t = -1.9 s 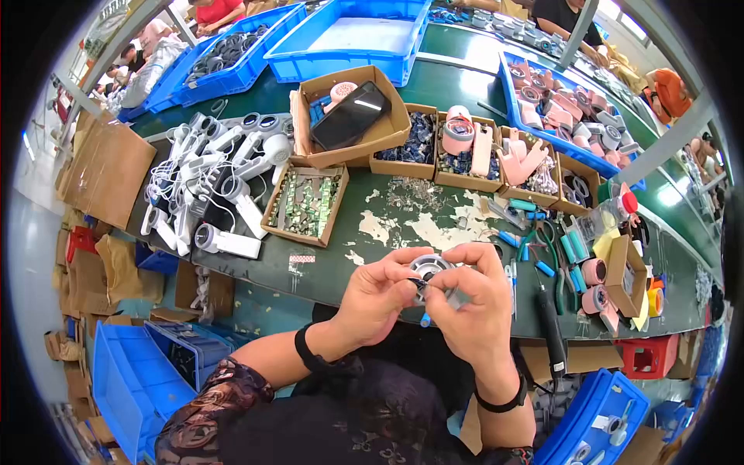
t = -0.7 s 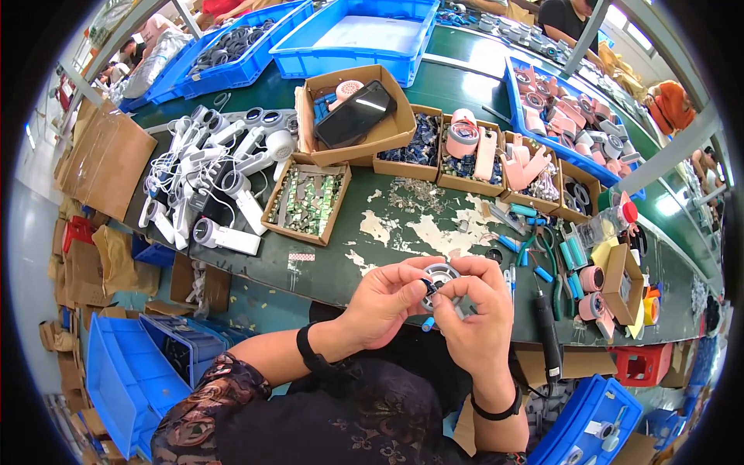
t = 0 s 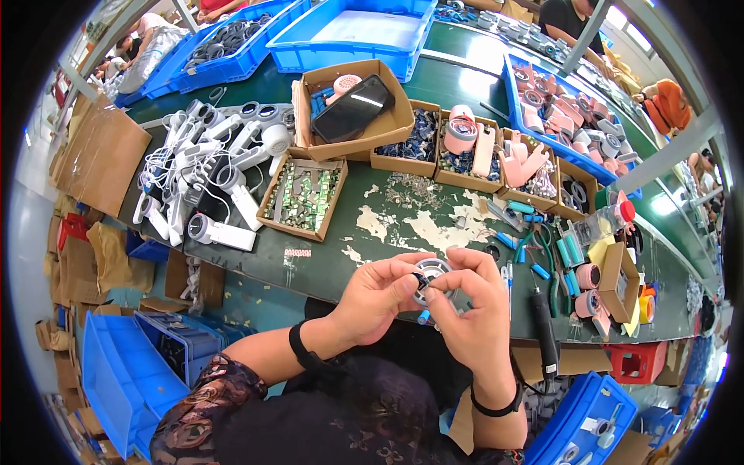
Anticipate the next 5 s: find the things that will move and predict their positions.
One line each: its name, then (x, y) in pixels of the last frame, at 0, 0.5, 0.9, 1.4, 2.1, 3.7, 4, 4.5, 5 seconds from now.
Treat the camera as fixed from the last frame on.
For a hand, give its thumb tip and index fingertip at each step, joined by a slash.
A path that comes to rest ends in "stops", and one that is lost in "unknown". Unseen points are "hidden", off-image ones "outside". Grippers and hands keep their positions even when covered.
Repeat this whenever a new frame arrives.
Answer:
white round fan housing with circuit board: (431, 278) (417, 272) (411, 285) (420, 285) (413, 253) (419, 263) stops
green-handled cutting pliers: (535, 238) (535, 238) (535, 238) (535, 238) hidden (431, 318) stops
left hand: (411, 276)/(424, 277) (382, 258)/(397, 249) (382, 266)/(392, 265) (395, 275)/(401, 270) (387, 252)/(396, 243) (399, 275)/(405, 262) unknown
right hand: (432, 295)/(439, 282) (511, 306)/(524, 289) (508, 303)/(518, 286) (546, 281)/(558, 279) (537, 235)/(547, 244) (433, 322)/(414, 328) stops

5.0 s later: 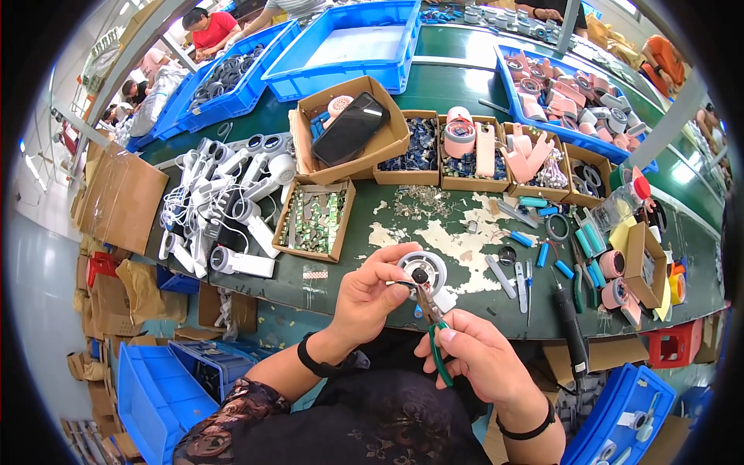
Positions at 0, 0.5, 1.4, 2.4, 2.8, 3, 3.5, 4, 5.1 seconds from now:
white round fan housing with circuit board: (422, 277) (423, 276) hidden (423, 275) (421, 274) (418, 271) (416, 267) (432, 283) (441, 289)
green-handled cutting pliers: (437, 327) (440, 328) (436, 328) (434, 327) (429, 326) (424, 323) (449, 313) (459, 260) (471, 266)
right hand: (441, 333)/(430, 341) (446, 329)/(429, 336) (438, 324)/(429, 346) (426, 339)/(436, 351) (417, 343)/(438, 343) (410, 342)/(432, 340) (437, 346)/(456, 327) (439, 297)/(443, 281) (457, 300)/(462, 281)

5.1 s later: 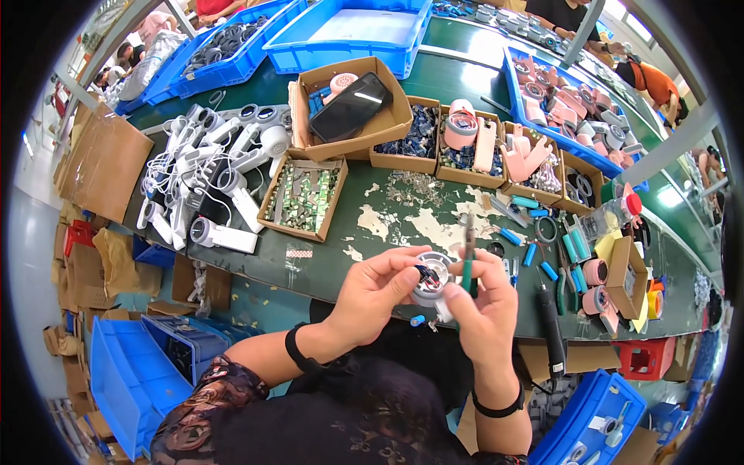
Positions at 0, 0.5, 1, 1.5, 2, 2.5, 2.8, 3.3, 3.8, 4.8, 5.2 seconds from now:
white round fan housing with circuit board: (432, 279) (416, 267) (411, 300) (409, 312) (407, 316) (405, 321) (403, 321) (404, 321) (401, 325) stops
green-handled cutting pliers: (468, 258) (480, 289) (462, 308) (454, 307) (458, 314) (459, 318) (459, 319) (459, 320) (459, 324) stops
left hand: (412, 271)/(426, 267) (384, 245)/(405, 246) (386, 259)/(405, 270) (394, 270)/(412, 283) (407, 277)/(428, 286) (413, 286)/(428, 296) (416, 287)/(425, 299) (417, 292)/(424, 301) (419, 296)/(421, 306) stops
right hand: (448, 291)/(454, 272) (470, 314)/(475, 292) (472, 336)/(470, 312) (476, 333)/(472, 316) (476, 338)/(472, 319) (476, 341)/(471, 324) (478, 341)/(473, 327) (475, 343)/(472, 327) stops

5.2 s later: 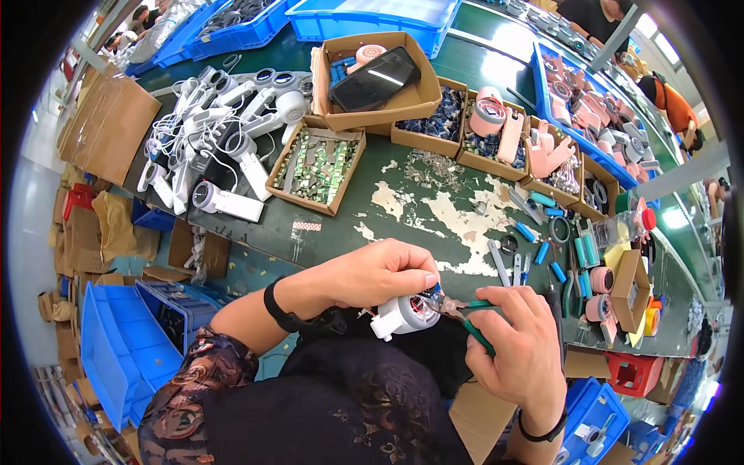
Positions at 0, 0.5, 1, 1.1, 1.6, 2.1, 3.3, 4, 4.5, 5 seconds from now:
white round fan housing with circuit board: (409, 310) (411, 314) (417, 310) (417, 309) (419, 310) (415, 314) (438, 277) (440, 256) stops
green-handled cutting pliers: (467, 315) (468, 317) (471, 315) (471, 315) (471, 314) (468, 317) (554, 269) (550, 264) stops
left hand: (433, 281)/(433, 294) (435, 284)/(434, 296) (434, 279)/(437, 291) (434, 277)/(438, 289) (435, 270)/(444, 287) (435, 279)/(436, 294) (418, 257)/(423, 254) (420, 239)/(430, 230) (422, 242)/(433, 230) (424, 251)/(436, 235)
right hand: (482, 341)/(482, 323) (481, 340)/(482, 324) (475, 336)/(476, 320) (473, 337)/(475, 320) (475, 339)/(476, 320) (477, 341)/(477, 325) (540, 280)/(552, 278) (432, 312)/(438, 296) (429, 313)/(426, 302) (428, 313)/(425, 302)

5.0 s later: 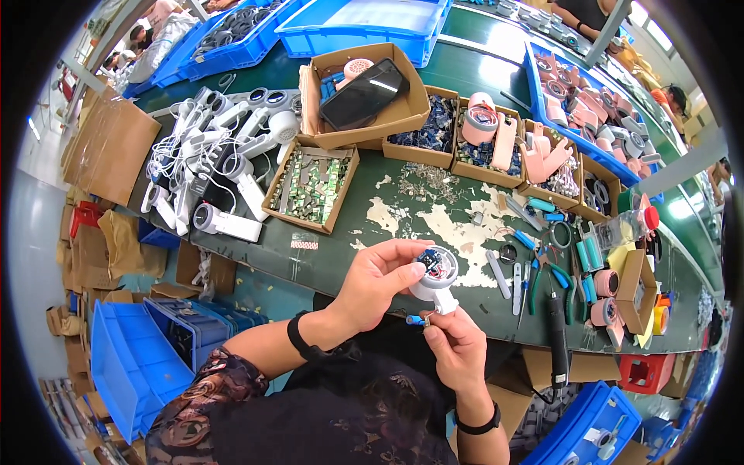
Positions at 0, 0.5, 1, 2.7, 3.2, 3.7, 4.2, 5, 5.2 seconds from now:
white round fan housing with circuit board: (434, 273) (428, 273) (422, 284) (419, 273) (422, 269) (419, 273) (439, 289) (439, 296) (439, 298)
left hand: (418, 266)/(430, 249) (409, 284)/(420, 255) (410, 305)/(412, 257) (402, 287)/(409, 244) (405, 280)/(411, 241) (403, 283)/(409, 242) (415, 298)/(421, 270) (420, 309)/(427, 300) (420, 307)/(428, 300)
right hand: (426, 327)/(423, 316) (422, 328)/(420, 316) (422, 326)/(423, 314) (420, 328)/(421, 316) (422, 327)/(422, 313) (440, 322)/(443, 315) (432, 309)/(449, 289) (437, 314)/(446, 309) (437, 315)/(445, 310)

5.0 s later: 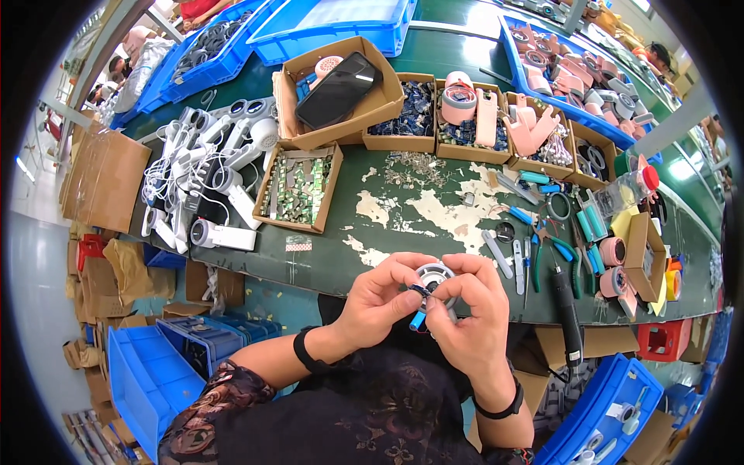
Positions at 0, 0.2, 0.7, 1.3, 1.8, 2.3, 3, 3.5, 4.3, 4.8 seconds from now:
white round fan housing with circuit board: (434, 282) (433, 284) (431, 289) (428, 293) (429, 288) (427, 286) (410, 275) (410, 263) (449, 284) (448, 286)
small screwdriver with clear blue handle: (527, 262) (527, 262) (527, 262) (527, 262) (527, 262) (527, 262) (527, 262) (527, 262) (512, 341) (490, 353)
left hand: (415, 298)/(422, 288) (415, 296)/(423, 288) (413, 304)/(419, 295) (409, 314)/(410, 305) (404, 303)/(408, 294) (402, 298)/(410, 290) (373, 266)/(383, 264) (378, 246)/(386, 243) (419, 269)/(433, 272) (426, 276)/(435, 285)
right hand: (434, 301)/(441, 295) (434, 303)/(441, 296) (432, 309)/(435, 304) (423, 316)/(429, 313) (427, 305)/(431, 303) (422, 303)/(429, 299) (472, 289)/(491, 272) (523, 294)/(529, 283) (462, 309)/(479, 310) (450, 307)/(472, 322)

